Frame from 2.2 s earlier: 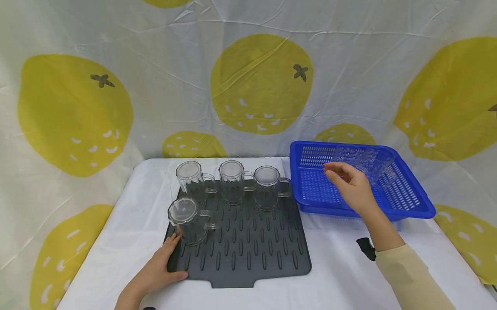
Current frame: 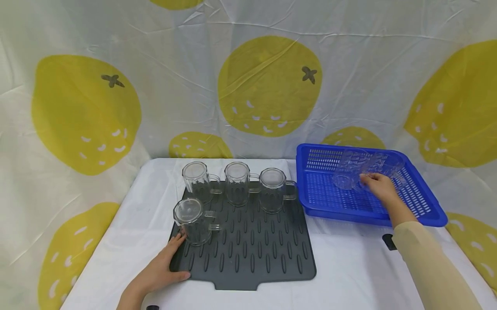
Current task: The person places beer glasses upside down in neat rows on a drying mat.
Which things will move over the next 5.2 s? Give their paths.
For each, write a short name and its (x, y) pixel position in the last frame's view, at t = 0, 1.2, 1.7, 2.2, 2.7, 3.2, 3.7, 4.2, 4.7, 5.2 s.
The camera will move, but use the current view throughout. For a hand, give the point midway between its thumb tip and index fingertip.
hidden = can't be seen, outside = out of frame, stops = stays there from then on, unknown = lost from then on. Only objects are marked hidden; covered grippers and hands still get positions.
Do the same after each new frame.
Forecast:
clear beer glass with handle: (349, 171) (352, 172) (352, 171) (347, 163) (334, 155) (318, 156) (296, 166) (276, 177) (265, 184) (254, 192)
right hand: (370, 175) (370, 175) (373, 171) (374, 164) (363, 158) (350, 162) (328, 171) (309, 179) (296, 186) (286, 193)

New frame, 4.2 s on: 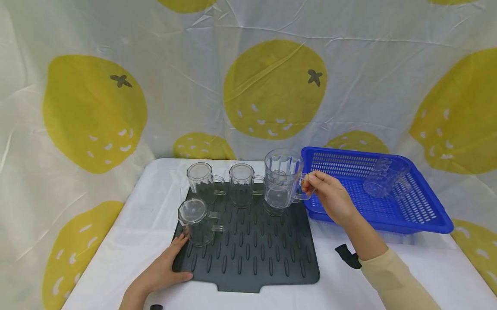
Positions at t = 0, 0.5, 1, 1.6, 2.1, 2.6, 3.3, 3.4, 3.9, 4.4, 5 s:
clear beer glass with handle: (282, 179) (270, 186) (260, 194) (258, 198) (256, 201) (254, 205) (254, 206) (254, 211) (251, 228) (251, 234) (250, 238)
right hand: (314, 182) (301, 189) (291, 196) (288, 199) (286, 203) (285, 208) (285, 214) (284, 218) (281, 241) (282, 233) (280, 214)

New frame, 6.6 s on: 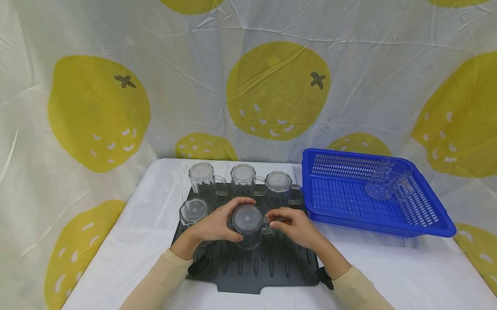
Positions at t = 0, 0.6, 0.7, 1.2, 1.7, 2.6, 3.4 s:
left hand: (254, 220) (253, 217) (253, 217) (253, 209) (234, 227) (192, 252) unknown
right hand: (273, 221) (273, 221) (273, 220) (273, 219) (279, 215) (323, 194) (418, 165)

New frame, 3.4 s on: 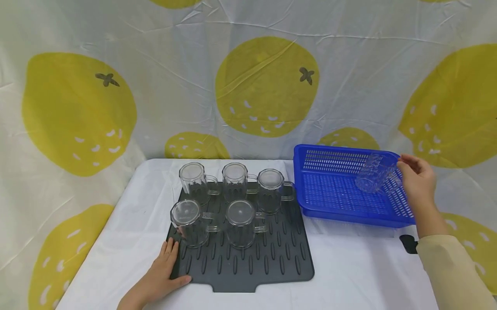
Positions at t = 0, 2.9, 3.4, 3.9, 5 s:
clear beer glass with handle: (373, 174) (376, 175) (377, 177) (378, 176) (361, 163)
right hand: (405, 159) (397, 181) (398, 177) (403, 175) (393, 166)

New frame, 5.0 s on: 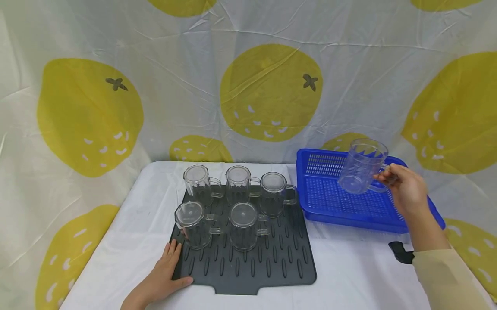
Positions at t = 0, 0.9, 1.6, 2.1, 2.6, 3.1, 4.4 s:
clear beer glass with handle: (362, 166) (341, 172) (324, 179) (316, 184) (309, 190) (305, 194) (300, 198)
right hand: (395, 170) (378, 177) (363, 183) (354, 189) (346, 193) (342, 196) (340, 204)

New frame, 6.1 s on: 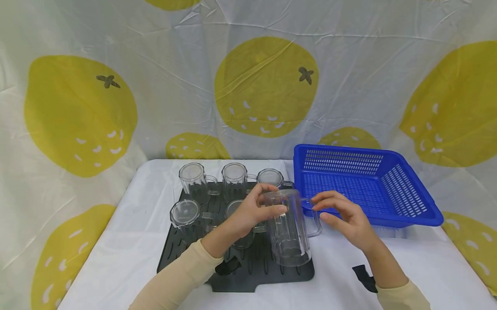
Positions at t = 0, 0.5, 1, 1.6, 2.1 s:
left hand: (286, 199) (293, 208) (294, 217) (292, 223) (291, 223)
right hand: (324, 214) (322, 210) (317, 216) (314, 222) (312, 224)

